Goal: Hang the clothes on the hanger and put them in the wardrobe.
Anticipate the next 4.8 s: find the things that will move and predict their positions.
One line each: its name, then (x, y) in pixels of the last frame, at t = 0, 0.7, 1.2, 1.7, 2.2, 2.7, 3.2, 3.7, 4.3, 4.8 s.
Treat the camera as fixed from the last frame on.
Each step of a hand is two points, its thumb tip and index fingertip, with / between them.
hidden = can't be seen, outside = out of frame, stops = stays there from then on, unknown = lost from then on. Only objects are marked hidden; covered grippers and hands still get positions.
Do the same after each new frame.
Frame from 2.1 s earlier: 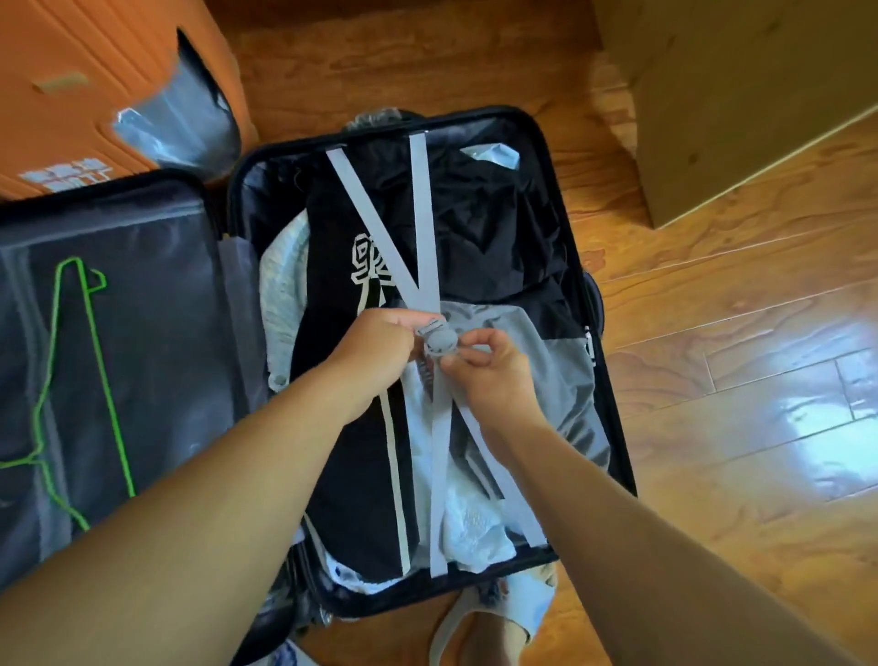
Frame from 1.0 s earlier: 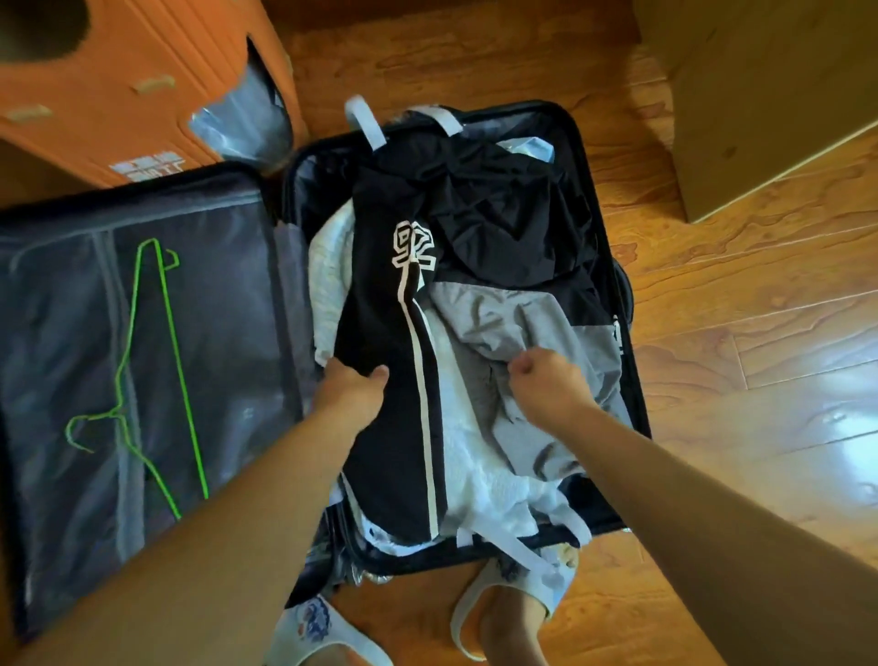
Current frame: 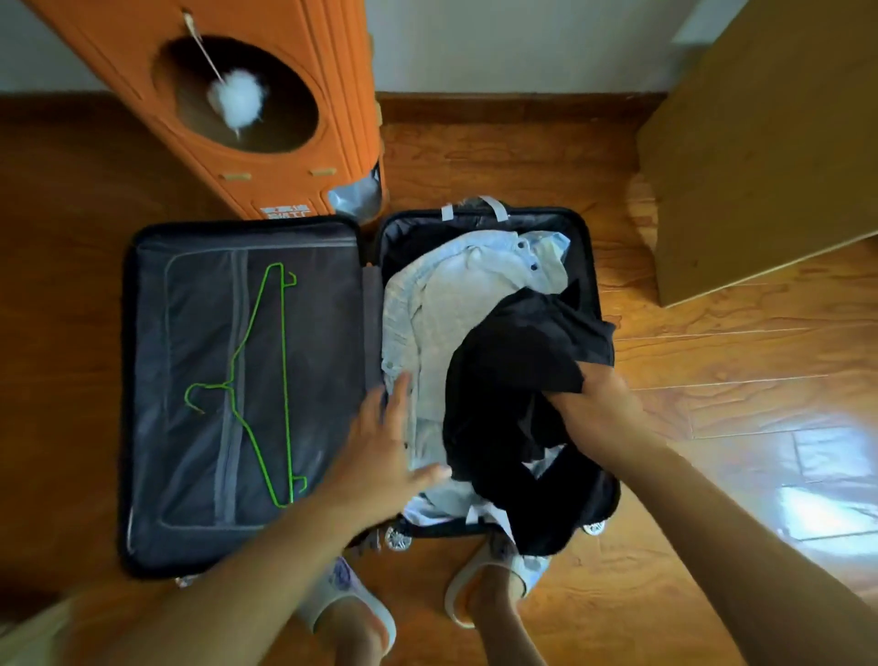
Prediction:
black and grey jacket: (528, 405) (433, 425) (404, 390) (392, 392) (382, 394) (428, 385) (415, 389) (412, 397) (413, 400) (398, 403)
green hanger: (258, 387) (258, 387) (258, 387) (258, 387) (258, 387) (258, 387) (260, 391) (259, 398) (200, 422) (467, 353)
left hand: (452, 468)/(414, 371) (216, 367)/(208, 368) (251, 470)/(250, 469) (266, 468)/(269, 461) (322, 475)/(321, 426) (292, 472)/(293, 467) (300, 451)/(295, 461) (287, 477)/(288, 465) (220, 500)/(200, 479) (351, 433)/(365, 396)
right hand: (546, 379)/(554, 401) (606, 314)/(628, 270) (410, 427)/(409, 379) (386, 459)/(383, 406) (320, 442)/(322, 409) (430, 409)/(430, 372) (402, 431)/(393, 382) (391, 456)/(384, 403) (386, 455)/(385, 398) (413, 291)/(440, 307)

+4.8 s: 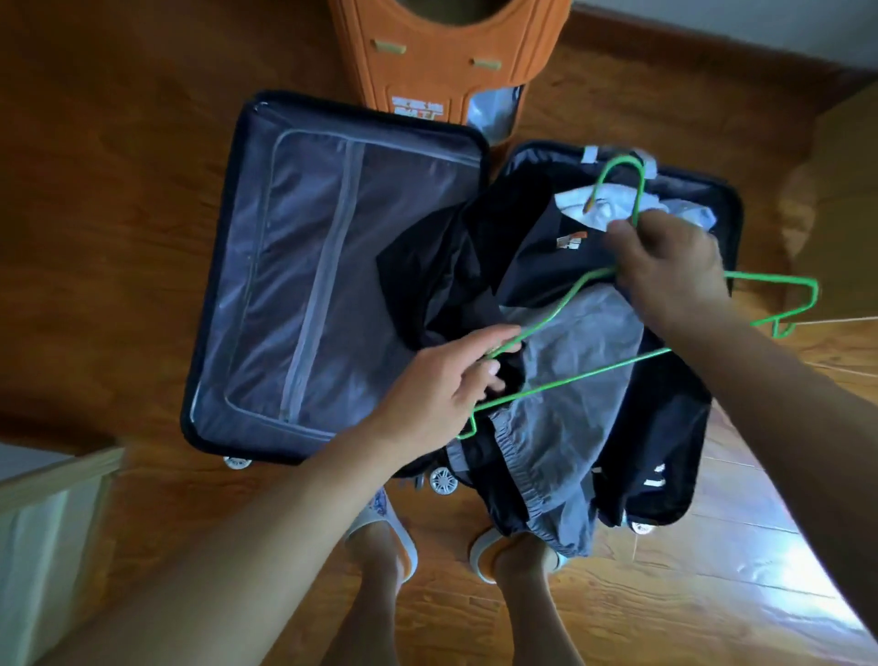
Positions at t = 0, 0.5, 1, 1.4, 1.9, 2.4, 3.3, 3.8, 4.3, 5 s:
green hanger: (638, 309) (736, 391) outside hidden hidden hidden hidden hidden hidden hidden
left hand: (492, 362)/(515, 327) (414, 360)/(418, 372) unknown
right hand: (613, 218)/(627, 247) (797, 346)/(782, 362) unknown

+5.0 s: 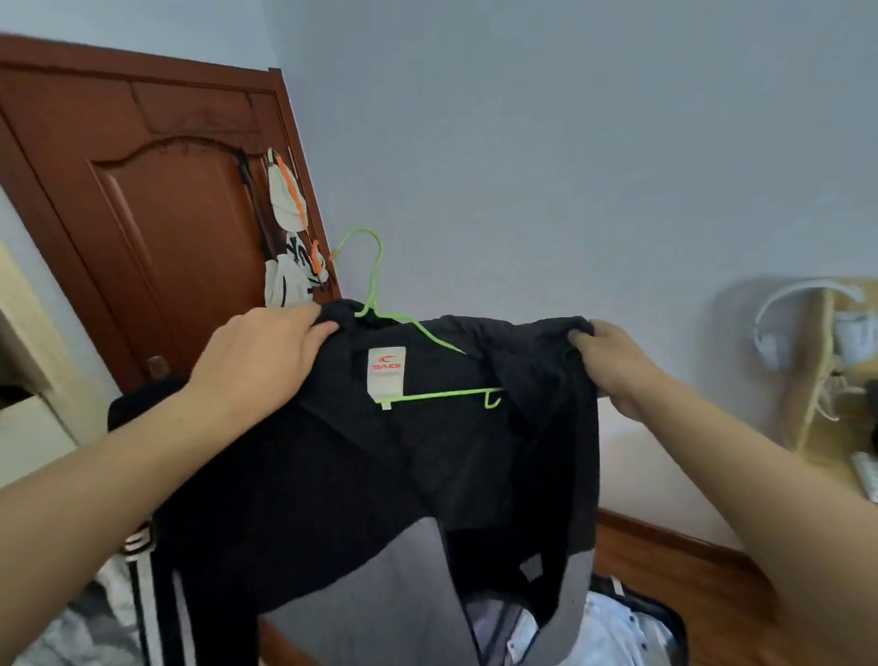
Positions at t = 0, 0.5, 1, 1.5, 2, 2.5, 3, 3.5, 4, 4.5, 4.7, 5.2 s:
black and grey jacket: (384, 494) (466, 499) (405, 476) (274, 567) outside hidden hidden hidden hidden hidden hidden hidden
green hanger: (391, 343) (463, 337) (429, 291) (285, 391) (61, 618) hidden hidden hidden hidden hidden hidden hidden
left hand: (333, 321)/(304, 341) (411, 327)/(394, 350) (306, 320)/(294, 347) (142, 475)/(122, 507) outside unknown
right hand: (575, 335)/(555, 344) (543, 333)/(544, 353) (484, 285)/(498, 308) (299, 377)/(309, 386) (137, 532)/(146, 525) unknown

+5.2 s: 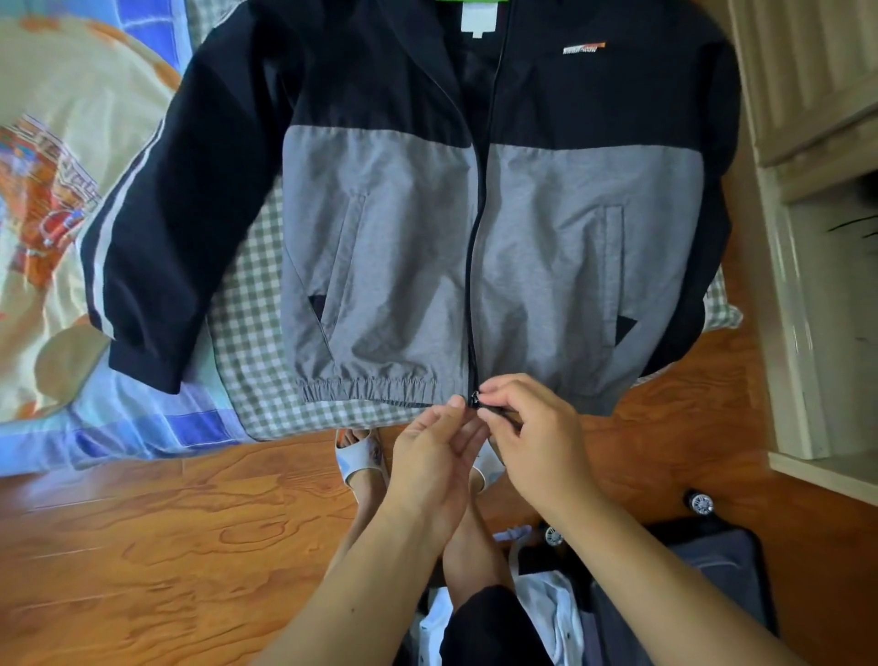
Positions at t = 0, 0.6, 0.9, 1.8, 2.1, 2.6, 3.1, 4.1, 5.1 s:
black and grey jacket: (473, 185) (472, 179) (470, 181) (469, 194) (473, 189) (473, 158) (477, 170) hidden hidden
left hand: (464, 402)/(470, 410) (470, 404)/(473, 421) (460, 412)/(463, 428) (469, 294)/(462, 307) (487, 106)/(470, 133) (481, 70)/(455, 107) (394, 136)/(390, 100) unknown
right hand: (488, 408)/(484, 399) (482, 390)/(482, 394) (481, 380)/(483, 389) (510, 91)/(513, 96) (489, 86)/(493, 93) outside outside unknown

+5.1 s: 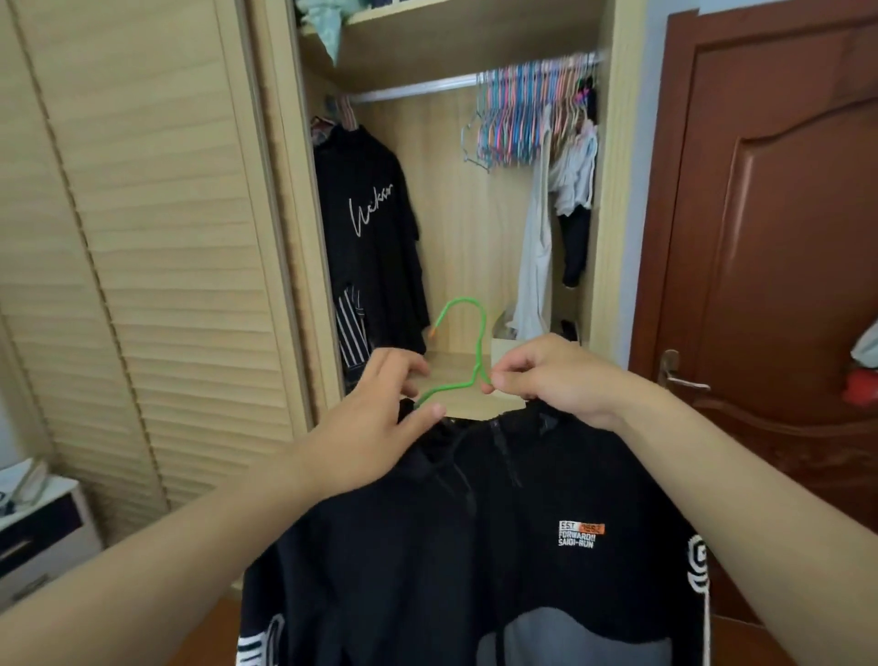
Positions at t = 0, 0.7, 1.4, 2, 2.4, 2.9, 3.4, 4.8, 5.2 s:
black and grey jacket: (473, 549) (435, 536) (385, 423) (447, 327) (438, 245) (389, 223) (394, 217) (335, 216) (335, 216)
green hanger: (473, 373) (436, 369) (384, 288) (448, 211) (433, 126) (398, 117) (395, 127) (344, 124) (344, 124)
left hand: (440, 411)/(433, 398) (402, 374)/(413, 388) (319, 307)/(301, 317) (403, 223)/(398, 214) (352, 224)/(348, 205) (314, 192)/(306, 165) (311, 172)/(296, 142) (316, 178)/(300, 151) (315, 180)/(299, 152)
right hand: (490, 381)/(490, 398) (516, 466)/(508, 437) (467, 361)/(452, 321) (493, 296)/(477, 242) (467, 210)/(455, 159) (412, 176)/(412, 138) (416, 168)/(412, 140) (457, 138)/(462, 134) (436, 136)/(440, 132)

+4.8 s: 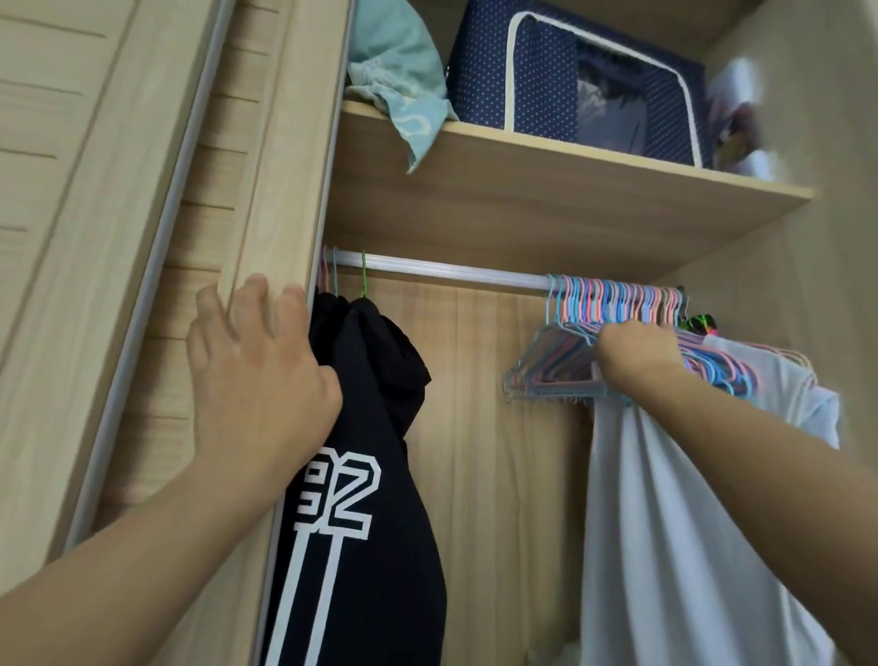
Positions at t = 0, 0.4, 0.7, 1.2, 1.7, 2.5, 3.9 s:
light blue hanger: (551, 350) (514, 336) (545, 434) hidden hidden hidden hidden
left hand: (298, 380)/(277, 303) (293, 383)/(270, 305) (337, 456)/(352, 373) unknown
right hand: (616, 354)/(613, 348) (573, 342)/(574, 337) (653, 463)/(658, 479) unknown

